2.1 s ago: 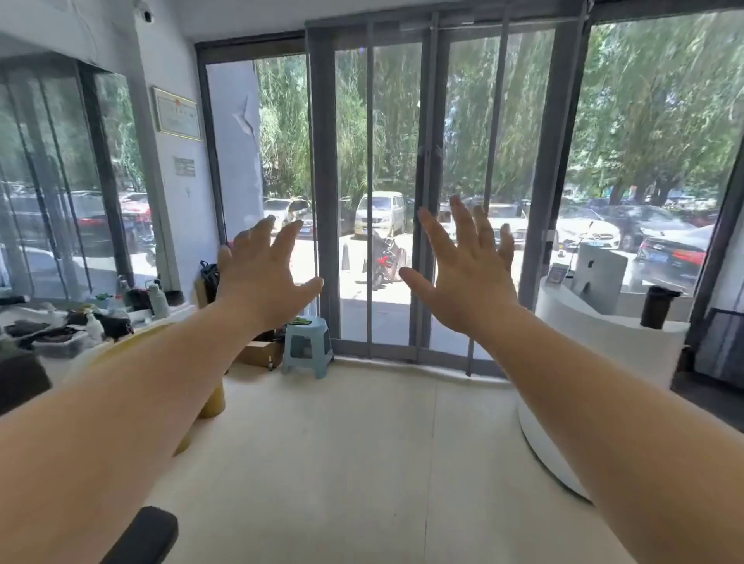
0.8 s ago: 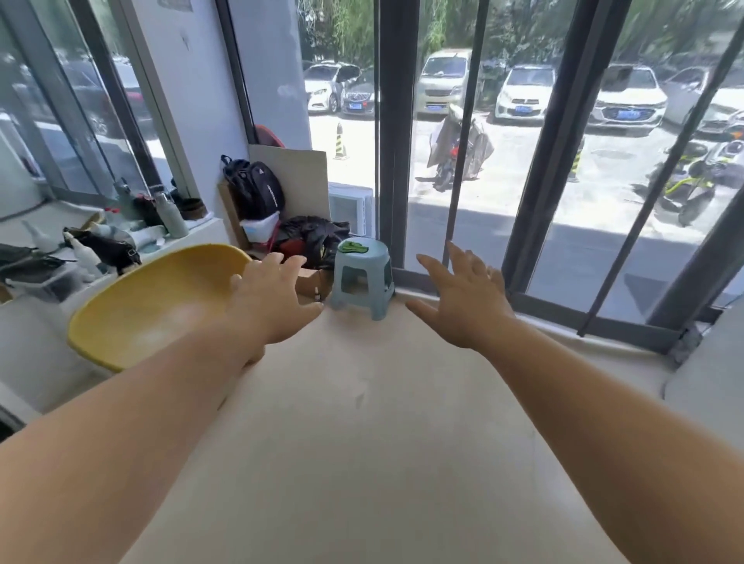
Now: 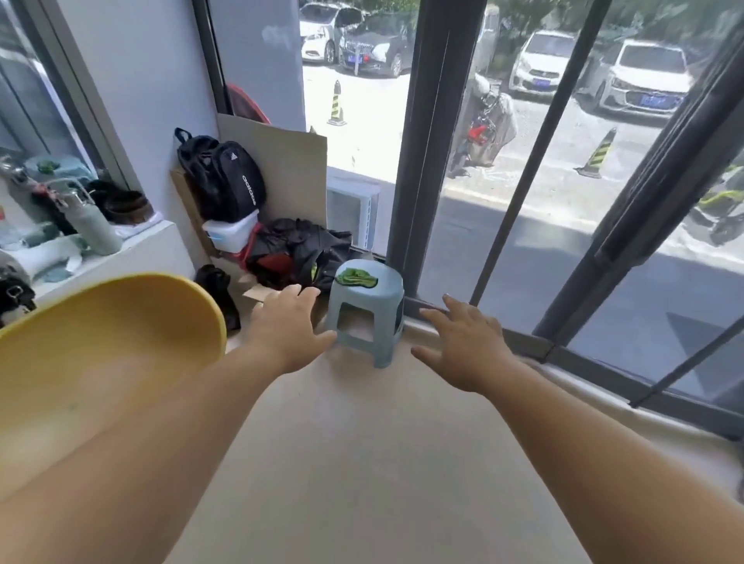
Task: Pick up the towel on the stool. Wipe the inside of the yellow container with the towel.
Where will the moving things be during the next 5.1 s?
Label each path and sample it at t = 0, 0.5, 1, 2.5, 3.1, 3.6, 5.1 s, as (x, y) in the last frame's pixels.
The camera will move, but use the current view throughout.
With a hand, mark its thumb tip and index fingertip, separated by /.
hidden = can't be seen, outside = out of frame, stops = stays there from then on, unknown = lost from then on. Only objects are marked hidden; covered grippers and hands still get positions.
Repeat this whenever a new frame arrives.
green and gray towel: (357, 278) (357, 278) (357, 278) (350, 228) (329, 226) (233, 307) (110, 428)
left hand: (337, 330)/(315, 292) (358, 249)/(342, 237) (346, 241)/(336, 236) (331, 228)/(333, 226) (298, 225)/(298, 222) (187, 338)/(187, 338) (81, 481)/(72, 483)
right hand: (413, 343)/(424, 304) (399, 247)/(406, 235) (374, 236)/(379, 231) (362, 233)/(362, 227) (344, 224)/(343, 225) (230, 287)/(235, 286) (109, 445)/(115, 440)

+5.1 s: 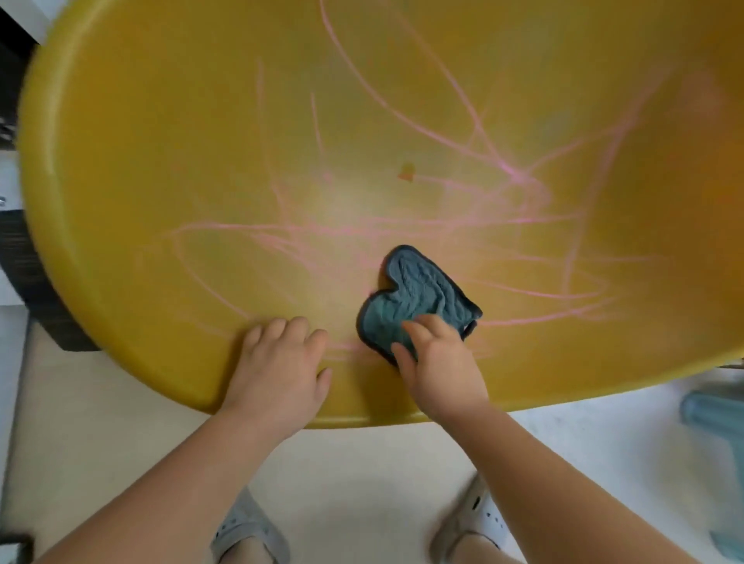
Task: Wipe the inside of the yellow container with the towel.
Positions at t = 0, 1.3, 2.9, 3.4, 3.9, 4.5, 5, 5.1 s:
green and gray towel: (416, 302) (412, 319) (393, 304) (446, 243) (469, 219) (475, 208) (419, 220) (455, 182)
left hand: (328, 376)/(318, 352) (295, 343)/(270, 342) (292, 346)/(294, 345) (296, 348)/(299, 342) (287, 363)/(286, 362) (298, 350)/(300, 340) (286, 362)/(291, 356) (299, 350)/(307, 343)
right hand: (396, 343)/(404, 325) (379, 339)/(372, 294) (347, 330)/(357, 294) (394, 249)/(414, 234) (418, 221)/(446, 185) (425, 214)/(470, 171) (390, 251)/(396, 194) (408, 203)/(439, 150)

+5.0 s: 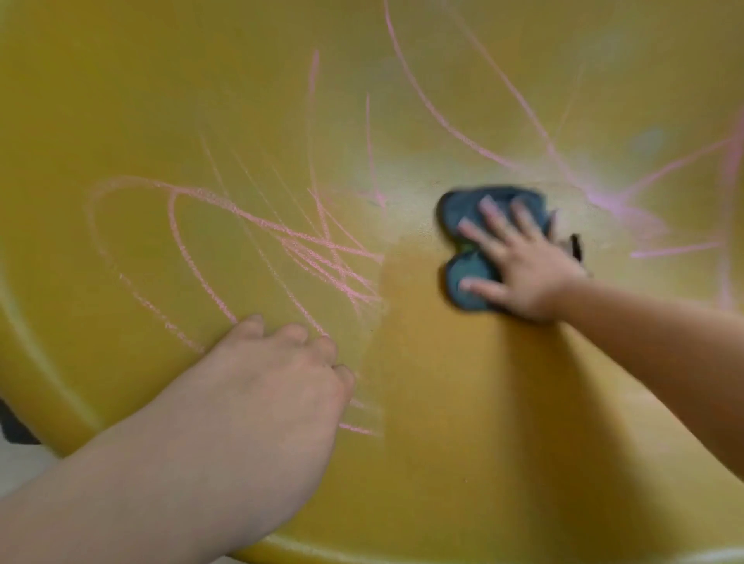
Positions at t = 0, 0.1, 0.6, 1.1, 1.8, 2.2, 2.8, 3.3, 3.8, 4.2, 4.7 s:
green and gray towel: (498, 242) (536, 201) (484, 277) (454, 367) (585, 371) (444, 438) (354, 349) (324, 277) (356, 232) (367, 205) (303, 202)
left hand: (307, 432)/(318, 420) (333, 409)/(346, 399) (299, 423)/(312, 424) (308, 407)/(315, 404) (304, 412)/(267, 365) (267, 391)/(234, 346) (223, 324)/(135, 137) (214, 321)/(110, 125) (179, 425)/outside (172, 455)/outside (164, 476)/outside
right hand: (461, 281)/(461, 219) (476, 229)/(508, 173) (435, 323)/(430, 252) (438, 426)/(404, 357) (535, 422)/(522, 329) (394, 526)/(372, 417) (293, 411)/(295, 304) (255, 323)/(276, 230) (280, 254)/(328, 183) (304, 231)/(353, 162) (252, 238)/(278, 151)

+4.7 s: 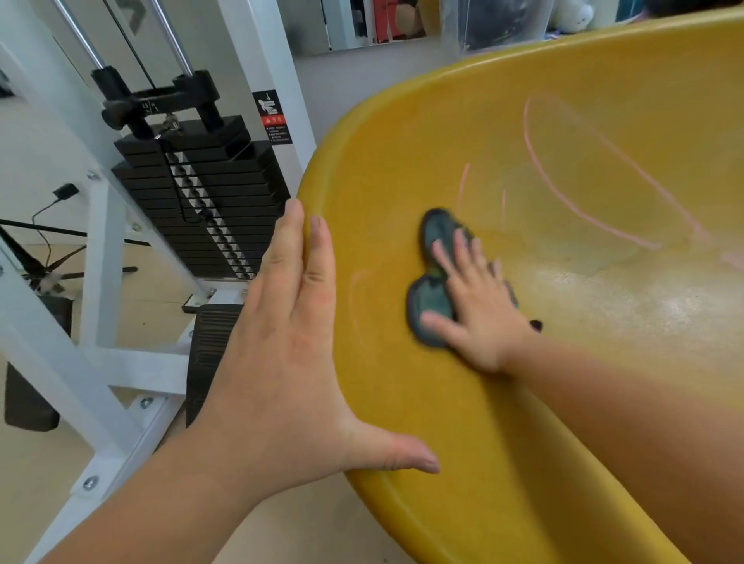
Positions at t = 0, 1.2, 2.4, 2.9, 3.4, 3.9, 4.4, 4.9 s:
green and gray towel: (459, 283) (548, 272) (420, 157) (556, 279) (551, 376) (510, 466) (403, 321) (380, 275)
left hand: (448, 494)/(331, 208) (450, 480)/(333, 224) (440, 408)/(336, 208) (444, 454)/(340, 223) (420, 394)/(335, 231) (412, 371)/(343, 232) (442, 425)/(337, 222) (446, 417)/(333, 228)
right hand: (420, 311)/(436, 242) (496, 306)/(514, 243) (391, 166)/(428, 140) (491, 292)/(549, 249) (508, 416)/(509, 330) (471, 513)/(451, 413) (351, 346)/(370, 272) (326, 303)/(327, 234)

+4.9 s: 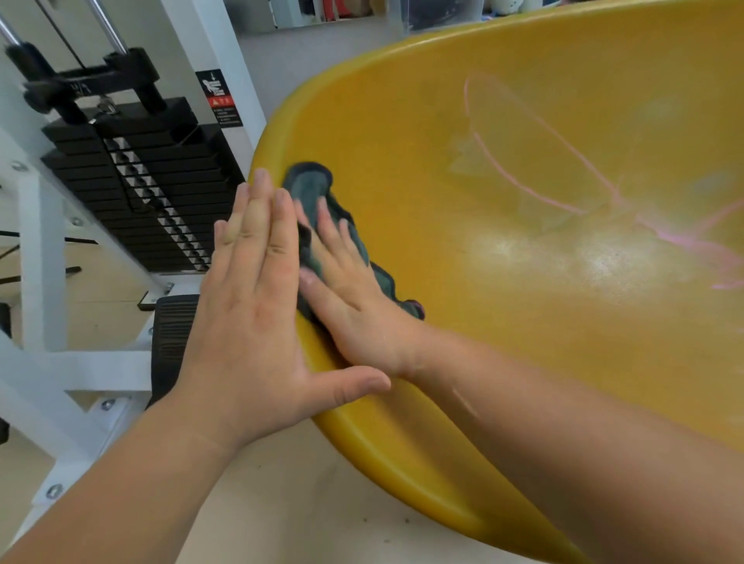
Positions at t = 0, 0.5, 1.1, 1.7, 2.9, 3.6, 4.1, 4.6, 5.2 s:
green and gray towel: (337, 244) (494, 336) outside outside outside outside outside (669, 405) (675, 305)
left hand: (399, 356)/(288, 200) (474, 372)/(413, 245) (544, 411)/(496, 317) (521, 424)/(479, 340) (705, 405)/(672, 332) outside/(675, 331) (726, 480)/(655, 382) (571, 323)/(542, 302) (523, 399)/(514, 351)
right hand: (288, 273)/(284, 209) (444, 354)/(442, 309) (652, 322)/(681, 275) (677, 352)/(693, 287) outside outside outside (654, 444)/(602, 389) (610, 328)/(623, 275)

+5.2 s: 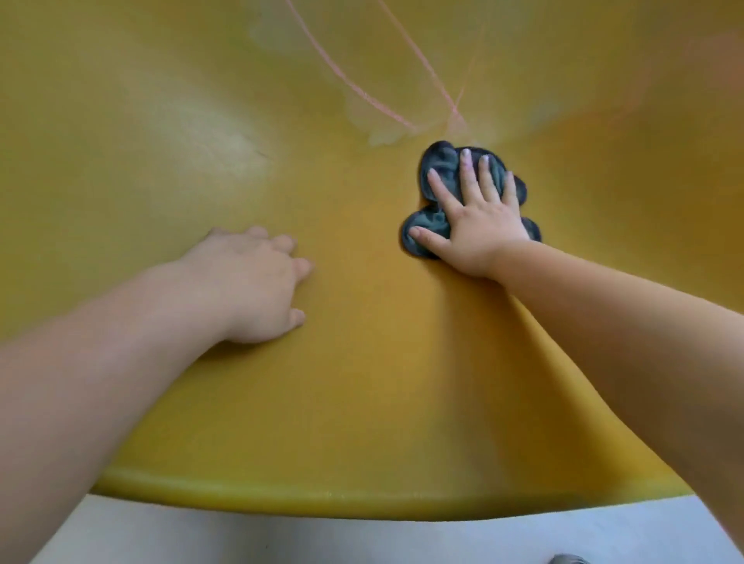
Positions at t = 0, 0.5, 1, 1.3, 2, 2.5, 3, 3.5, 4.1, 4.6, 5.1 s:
green and gray towel: (467, 202) (523, 218) (351, 409) (486, 212) (472, 225) (550, 294) (583, 265) (597, 169) (628, 138) outside (680, 137)
left hand: (310, 309)/(314, 261) (305, 295)/(298, 267) (277, 250)/(290, 251) (200, 210)/(238, 202) (205, 236)/(228, 229) (409, 248)/(406, 213) (496, 241)/(474, 211) (496, 244)/(467, 225) (489, 243)/(467, 225) (479, 229)/(470, 215) (468, 213)/(466, 198)
right hand: (411, 229)/(430, 176) (489, 250)/(485, 194) (363, 471)/(317, 390) (435, 226)/(458, 182) (419, 239)/(446, 196) (513, 328)/(516, 257) (560, 303)/(551, 234) (534, 205)/(551, 150) (552, 178)/(589, 114) (714, 76)/outside (623, 176)/(627, 125)

